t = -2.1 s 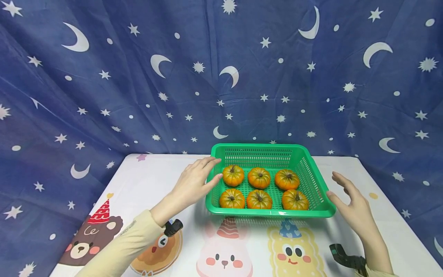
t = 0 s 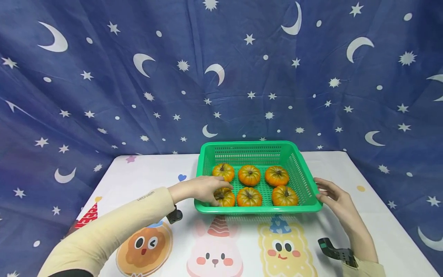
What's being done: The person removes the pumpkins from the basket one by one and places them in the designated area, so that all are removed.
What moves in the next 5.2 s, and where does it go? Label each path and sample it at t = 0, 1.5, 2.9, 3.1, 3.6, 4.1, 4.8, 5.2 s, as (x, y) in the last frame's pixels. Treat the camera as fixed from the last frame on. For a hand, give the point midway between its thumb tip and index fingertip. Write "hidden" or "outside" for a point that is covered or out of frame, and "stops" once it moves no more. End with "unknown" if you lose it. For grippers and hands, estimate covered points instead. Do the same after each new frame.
small orange pumpkin: (225, 199) (227, 195) (221, 177) (219, 177) (208, 171) (196, 165) (186, 162) (183, 163)
left hand: (225, 197) (227, 194) (223, 178) (220, 177) (211, 171) (199, 165) (188, 162) (186, 163)

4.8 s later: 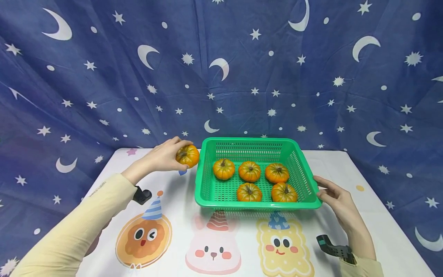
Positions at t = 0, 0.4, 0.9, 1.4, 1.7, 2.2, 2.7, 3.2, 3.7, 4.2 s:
small orange pumpkin: (188, 156) (184, 157) (186, 160) (185, 163) stops

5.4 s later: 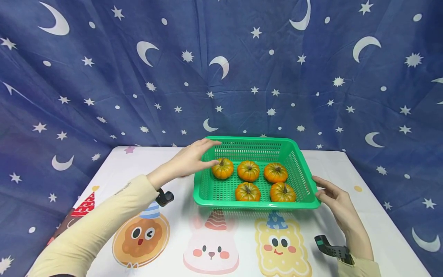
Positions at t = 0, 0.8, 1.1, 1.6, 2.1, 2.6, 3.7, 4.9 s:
left hand: (219, 152) (240, 166) (247, 173) (254, 177) (252, 182) (251, 188) (250, 195) (249, 191)

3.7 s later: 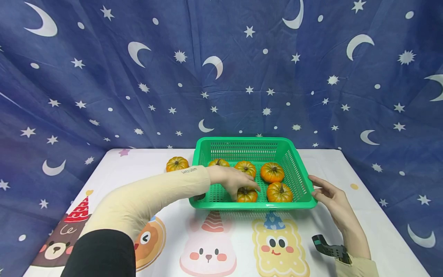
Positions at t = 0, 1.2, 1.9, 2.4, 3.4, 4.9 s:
small orange pumpkin: (246, 195) (244, 192) (238, 183) (231, 176) (212, 167) (172, 157)
left hand: (247, 196) (245, 192) (239, 183) (232, 176) (215, 166) (175, 157)

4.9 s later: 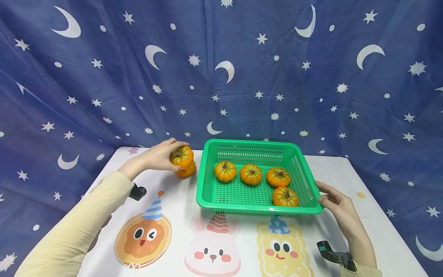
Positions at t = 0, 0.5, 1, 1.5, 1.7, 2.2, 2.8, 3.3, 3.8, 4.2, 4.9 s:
small orange pumpkin: (181, 157) (169, 158) (163, 160) (163, 163) stops
left hand: (184, 157) (171, 158) (165, 160) (166, 161) (166, 162) (166, 162) (166, 162) (163, 160) (163, 156) (165, 152) (180, 147)

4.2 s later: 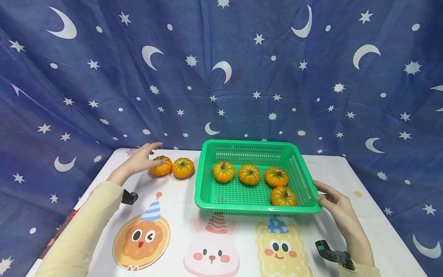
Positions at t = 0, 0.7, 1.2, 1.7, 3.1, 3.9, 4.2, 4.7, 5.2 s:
left hand: (163, 153) (178, 148) (193, 147) (208, 149) (228, 162) (227, 168) (227, 171) stops

